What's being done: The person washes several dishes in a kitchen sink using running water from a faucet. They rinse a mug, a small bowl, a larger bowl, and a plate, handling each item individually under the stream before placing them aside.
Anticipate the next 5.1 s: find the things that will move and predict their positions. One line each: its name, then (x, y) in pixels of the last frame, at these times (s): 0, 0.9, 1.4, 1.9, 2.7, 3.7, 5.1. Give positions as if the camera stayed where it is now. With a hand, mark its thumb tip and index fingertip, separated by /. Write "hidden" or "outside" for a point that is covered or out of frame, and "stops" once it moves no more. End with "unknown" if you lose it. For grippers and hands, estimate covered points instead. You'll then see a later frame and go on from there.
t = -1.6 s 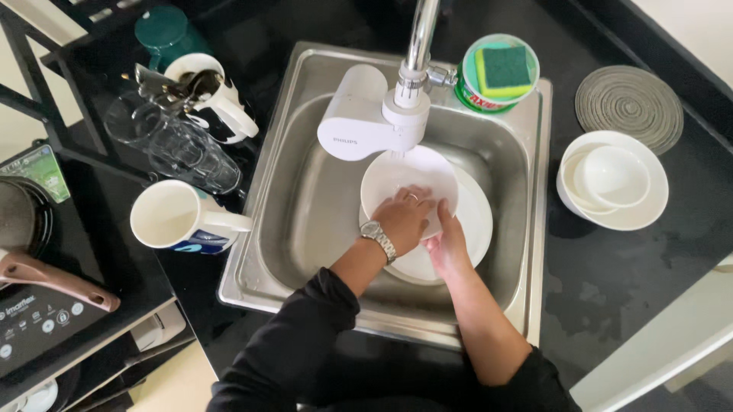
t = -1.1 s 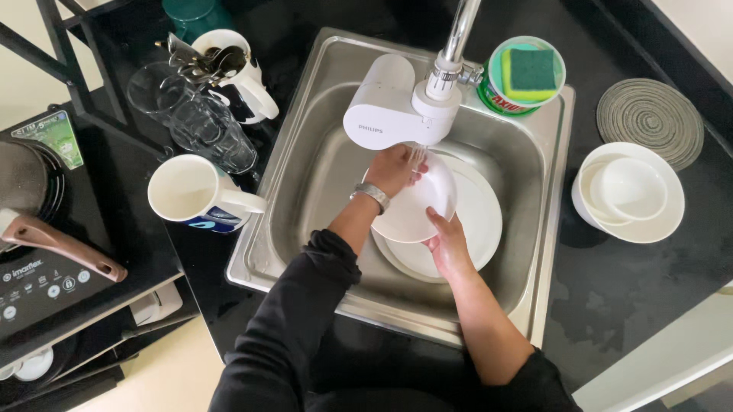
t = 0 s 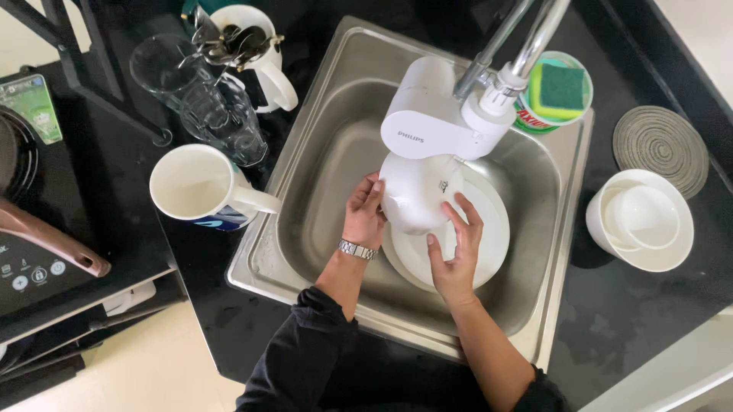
white bowl with logo on base: (420, 191) (421, 187) (412, 196) (410, 188) (444, 190) (441, 188) (445, 193)
left hand: (382, 187)/(388, 180) (381, 182)/(389, 176) (386, 180)/(393, 171) (371, 181)/(379, 173) (387, 182)/(413, 181) (408, 223)/(400, 166) (365, 185)/(381, 175)
right hand: (432, 240)/(447, 211) (452, 208)/(467, 181) (405, 182)/(392, 167) (411, 221)/(406, 187) (457, 219)/(460, 210) (424, 223)/(402, 196) (469, 201)/(478, 182)

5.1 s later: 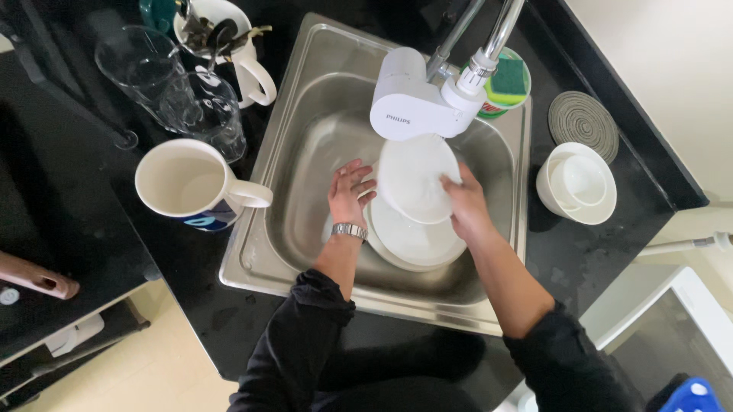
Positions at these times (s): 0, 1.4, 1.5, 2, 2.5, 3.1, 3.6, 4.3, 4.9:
white bowl with logo on base: (419, 177) (458, 214) (455, 225) (450, 234) (445, 239) (436, 219) (440, 229) (447, 240) (442, 243)
stack of nested white bowls: (577, 183) (577, 183) (577, 183) (577, 183) (578, 183) (566, 187) (450, 217) (450, 232) (447, 238)
left hand: (346, 175)/(360, 165) (422, 237)/(417, 205) (430, 242)/(428, 196) (413, 222)/(435, 200) (417, 227)/(432, 202) (400, 203)/(396, 203) (404, 198)/(400, 199) (417, 209)/(417, 208) (407, 203)/(415, 207)
right hand: (443, 182)/(447, 165) (493, 201)/(473, 189) (484, 210)/(466, 199) (625, 209)/(647, 208) (583, 217)/(583, 216) (583, 229)/(583, 218) (482, 242)/(481, 230) (480, 259)/(482, 243) (477, 262)/(474, 259)

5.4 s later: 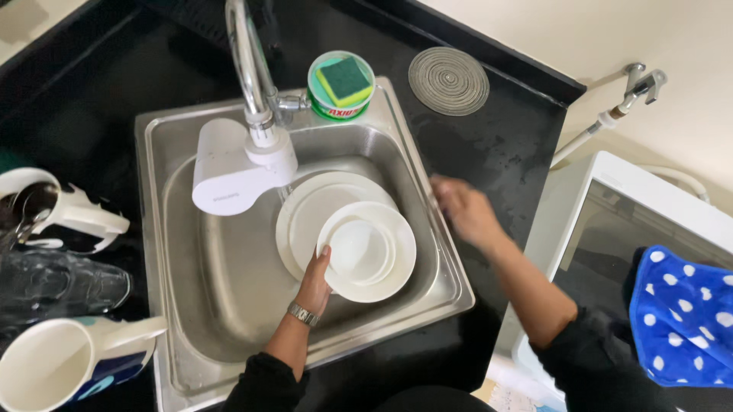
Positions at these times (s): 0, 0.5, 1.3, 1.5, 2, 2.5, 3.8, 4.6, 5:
white bowl with logo on base: (365, 256) (369, 257) (347, 236) (363, 218) (432, 155) (457, 146) (463, 137) stops
stack of nested white bowls: (365, 251) (369, 253) (349, 229) (367, 210) (439, 147) (463, 138) (464, 131) stops
left hand: (330, 243)/(334, 231) (332, 250)/(343, 241) (312, 243)/(328, 241) (329, 220)/(344, 220) (410, 154)/(405, 160) (436, 139)/(423, 137) (297, 201)/(297, 189) (290, 243)/(286, 239) (290, 247)/(301, 249)
right hand: (441, 188)/(434, 191) (401, 158)/(415, 130) (358, 258)/(354, 229) (358, 268)/(358, 256) (369, 257)/(361, 262) (368, 247)/(346, 246) (369, 272)/(359, 267) (272, 176)/(280, 193) (360, 182)/(344, 162)

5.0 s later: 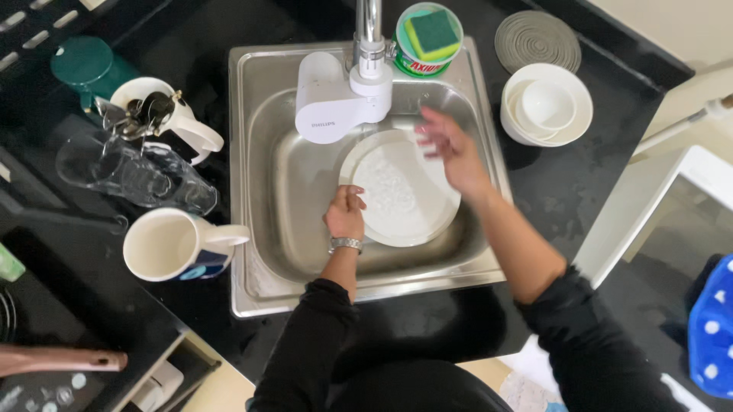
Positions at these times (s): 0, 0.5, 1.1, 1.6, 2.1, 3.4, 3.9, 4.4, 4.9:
white plate with logo and sticker: (402, 190) (404, 190) (401, 191) (405, 187) (398, 189) (375, 184) stops
large off-white plate: (400, 188) (400, 188) (400, 188) (401, 187) (394, 187) (370, 184) stops
left hand: (354, 191)/(364, 195) (364, 208)/(351, 202) (363, 214)/(349, 209) (370, 210)/(337, 198) (364, 210)/(332, 195) (333, 207)/(321, 193) (333, 205)/(320, 193) (334, 199)/(323, 188) (325, 197)/(321, 188)
right hand: (437, 137)/(424, 115) (400, 148)/(387, 149) (373, 158)/(360, 157) (439, 181)/(447, 158) (432, 180)/(453, 153) (416, 185)/(423, 173) (412, 190)/(420, 175) stops

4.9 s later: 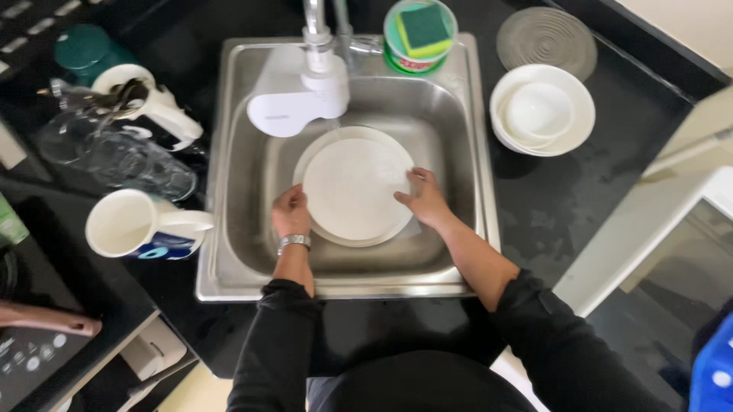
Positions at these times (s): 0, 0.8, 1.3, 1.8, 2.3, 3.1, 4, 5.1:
white plate with logo and sticker: (357, 189) (356, 190) (358, 187) (355, 188) (350, 184) (342, 170) (349, 168) (341, 173)
left hand: (302, 194)/(301, 185) (312, 202)/(302, 196) (307, 203)/(300, 196) (303, 197)/(296, 190) (315, 198)/(299, 173) (293, 185)/(288, 177) (300, 182)/(298, 176) (285, 181)/(292, 183)
right hand: (391, 197)/(407, 176) (406, 203)/(407, 176) (506, 151)/(495, 149) (414, 188)/(431, 131) (348, 255)/(335, 227) (335, 231)/(316, 210) (373, 225)/(362, 214) (402, 156)/(407, 143)

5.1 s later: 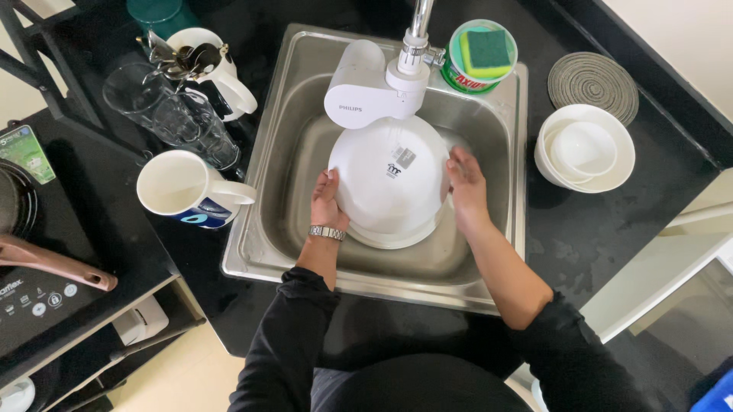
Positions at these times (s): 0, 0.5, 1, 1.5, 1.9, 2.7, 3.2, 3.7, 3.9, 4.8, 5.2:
white plate with logo and sticker: (388, 174) (386, 171) (389, 172) (389, 173) (391, 174) (391, 175) (391, 175) (396, 174) (419, 181) (407, 186) (405, 180)
left hand: (334, 171)/(339, 175) (333, 172)/(337, 176) (332, 172)/(336, 175) (332, 173)/(336, 176) (334, 173)/(338, 178) (337, 173)/(340, 175) (337, 174)/(342, 175) (339, 173)/(343, 175) (363, 175)/(366, 178) (372, 201)/(365, 171) (375, 205)/(358, 166)
right hand: (449, 168)/(455, 157) (379, 231)/(375, 197) (407, 214)/(414, 178) (389, 206)/(395, 168) (392, 207)/(392, 174) (406, 196)/(406, 163) (379, 228)/(371, 196) (447, 174)/(456, 162) (472, 196)/(468, 186) (442, 234)/(431, 231) (455, 204)/(457, 196)

